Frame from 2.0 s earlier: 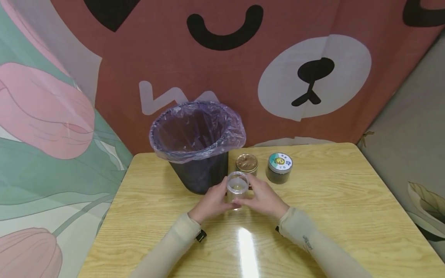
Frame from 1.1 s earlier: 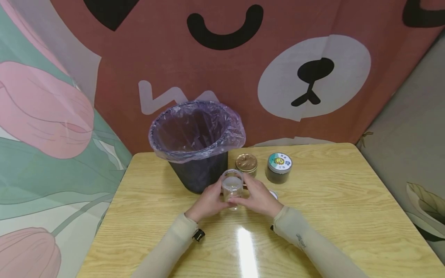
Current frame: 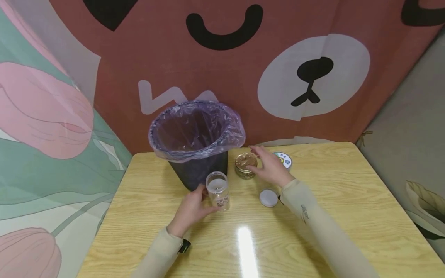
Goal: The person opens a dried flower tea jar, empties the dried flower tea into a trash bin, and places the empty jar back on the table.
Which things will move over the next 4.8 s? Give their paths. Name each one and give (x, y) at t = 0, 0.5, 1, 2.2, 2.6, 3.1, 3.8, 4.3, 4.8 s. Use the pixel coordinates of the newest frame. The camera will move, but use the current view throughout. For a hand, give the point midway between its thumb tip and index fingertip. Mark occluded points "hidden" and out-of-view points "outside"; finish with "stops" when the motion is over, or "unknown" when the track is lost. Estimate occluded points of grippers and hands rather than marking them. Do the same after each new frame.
clear flower tea jar: (245, 169) (243, 170) (246, 172) (252, 190) (251, 195) (251, 197) stops
gold jar lid: (245, 161) (243, 162) (246, 164) (253, 182) (252, 189) (252, 191) stops
left hand: (216, 202) (259, 211) (246, 177) (258, 187) (257, 192) (258, 193) (261, 196) stops
right hand: (249, 157) (243, 160) (247, 164) (250, 183) (247, 191) (248, 193) (260, 186) (247, 193) (263, 190)

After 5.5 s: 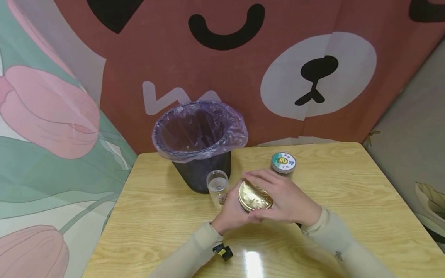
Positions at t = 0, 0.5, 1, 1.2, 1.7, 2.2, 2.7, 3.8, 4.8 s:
right hand: (248, 195) (266, 190) (253, 195) (248, 196) (262, 194) (265, 189) (253, 196) (252, 194) (261, 193)

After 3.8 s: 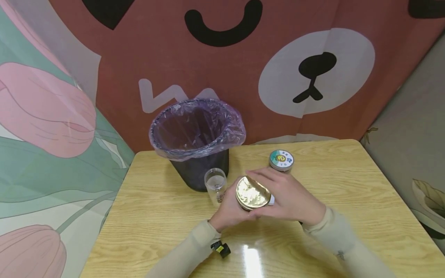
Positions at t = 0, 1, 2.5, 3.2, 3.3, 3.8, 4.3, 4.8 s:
gold jar lid: (253, 192) (260, 190) (288, 179) (292, 185) (293, 186) (295, 190) stops
right hand: (250, 193) (258, 192) (287, 179) (295, 184) (295, 185) (298, 189) (297, 192) (298, 194)

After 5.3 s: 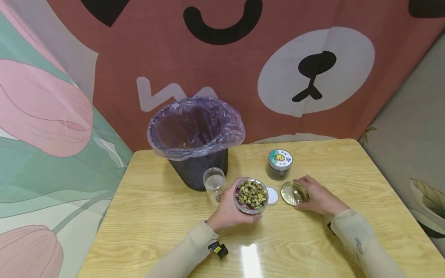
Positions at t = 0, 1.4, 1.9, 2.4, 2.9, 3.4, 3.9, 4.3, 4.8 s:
clear flower tea jar: (250, 198) (237, 181) (189, 141) (164, 119) (169, 119) (173, 122) stops
left hand: (259, 198) (247, 181) (200, 139) (171, 117) (174, 119) (177, 124) stops
right hand: (296, 194) (252, 141) (213, 132) (210, 141) stops

